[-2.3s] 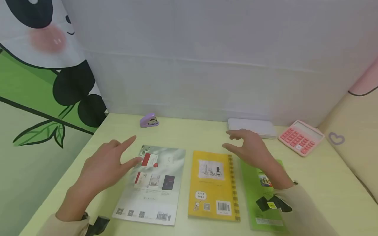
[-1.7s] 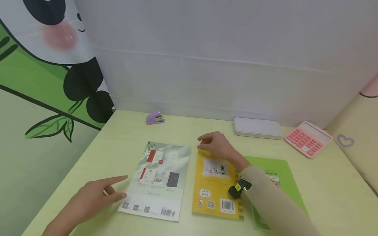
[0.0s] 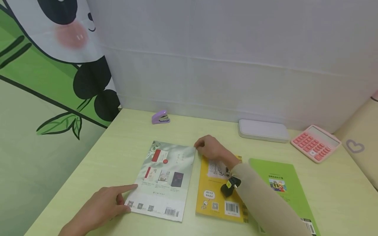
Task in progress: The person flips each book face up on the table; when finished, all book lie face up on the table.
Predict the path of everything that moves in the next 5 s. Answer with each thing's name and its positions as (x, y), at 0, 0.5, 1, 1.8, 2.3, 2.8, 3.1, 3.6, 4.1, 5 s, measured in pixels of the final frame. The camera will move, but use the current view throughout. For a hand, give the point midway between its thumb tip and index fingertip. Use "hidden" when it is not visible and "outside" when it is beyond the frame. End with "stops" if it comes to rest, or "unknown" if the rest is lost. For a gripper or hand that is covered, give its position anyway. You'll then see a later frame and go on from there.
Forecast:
white magazine: (164, 178) (164, 179) (164, 180) (164, 182) (162, 180) (158, 175) (156, 171) (156, 167) (160, 160) (161, 153)
left hand: (130, 196) (130, 196) (129, 196) (129, 196) (130, 199) (130, 198) (131, 198) (127, 198) (121, 198) (124, 186)
right hand: (190, 147) (190, 146) (188, 146) (190, 148) (190, 147) (189, 143) (188, 141) (188, 139) (188, 133) (191, 124)

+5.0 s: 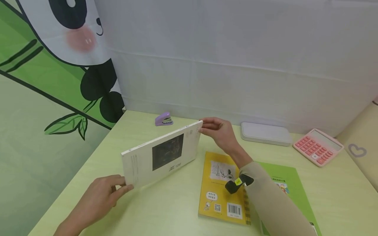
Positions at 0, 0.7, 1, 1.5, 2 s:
white magazine: (165, 154) (164, 151) (166, 150) (168, 149) (176, 155)
left hand: (129, 185) (120, 165) (122, 164) (124, 164) (132, 170)
right hand: (195, 126) (198, 123) (199, 120) (202, 120) (204, 126)

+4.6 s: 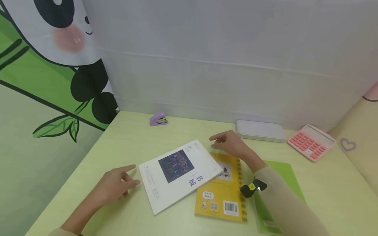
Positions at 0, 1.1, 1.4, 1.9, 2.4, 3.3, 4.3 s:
white magazine: (180, 174) (178, 173) (179, 174) (176, 174) (173, 175) (166, 177) (164, 172)
left hand: (132, 173) (138, 166) (138, 167) (135, 170) (131, 179) (127, 189) (129, 189)
right hand: (206, 143) (213, 167) (214, 168) (212, 165) (207, 160) (194, 152) (187, 147)

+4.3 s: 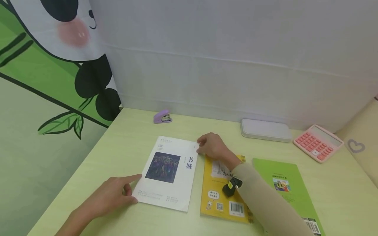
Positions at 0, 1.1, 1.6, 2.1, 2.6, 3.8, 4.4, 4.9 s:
white magazine: (169, 171) (169, 165) (169, 159) (170, 157) stops
left hand: (135, 187) (137, 181) (137, 173) (138, 170) unknown
right hand: (192, 145) (192, 147) (191, 144) (190, 145) (189, 144) (189, 143) (194, 139) (220, 137)

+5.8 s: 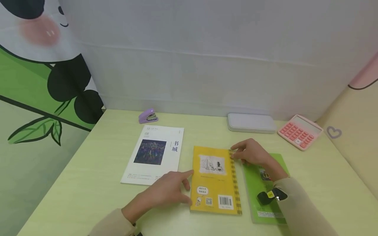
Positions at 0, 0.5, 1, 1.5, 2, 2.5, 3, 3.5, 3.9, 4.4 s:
left hand: (188, 187) (189, 191) (190, 195) (188, 191) (188, 190) (187, 195) (192, 194) (197, 197) (196, 197) (191, 200)
right hand: (225, 152) (225, 153) (225, 152) (227, 151) (229, 148) (225, 149) (226, 146) stops

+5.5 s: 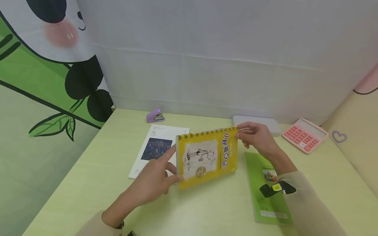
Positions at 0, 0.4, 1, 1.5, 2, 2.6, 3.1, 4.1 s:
yellow spiral-pattern book: (208, 157) (206, 157) (204, 160) (204, 162) (203, 162) (202, 164) stops
left hand: (179, 162) (170, 154) (170, 154) (170, 156) (169, 158) (168, 159) (167, 157) (170, 147)
right hand: (230, 132) (229, 136) (226, 143) (224, 148) (224, 150) (223, 153) (224, 151) (224, 170)

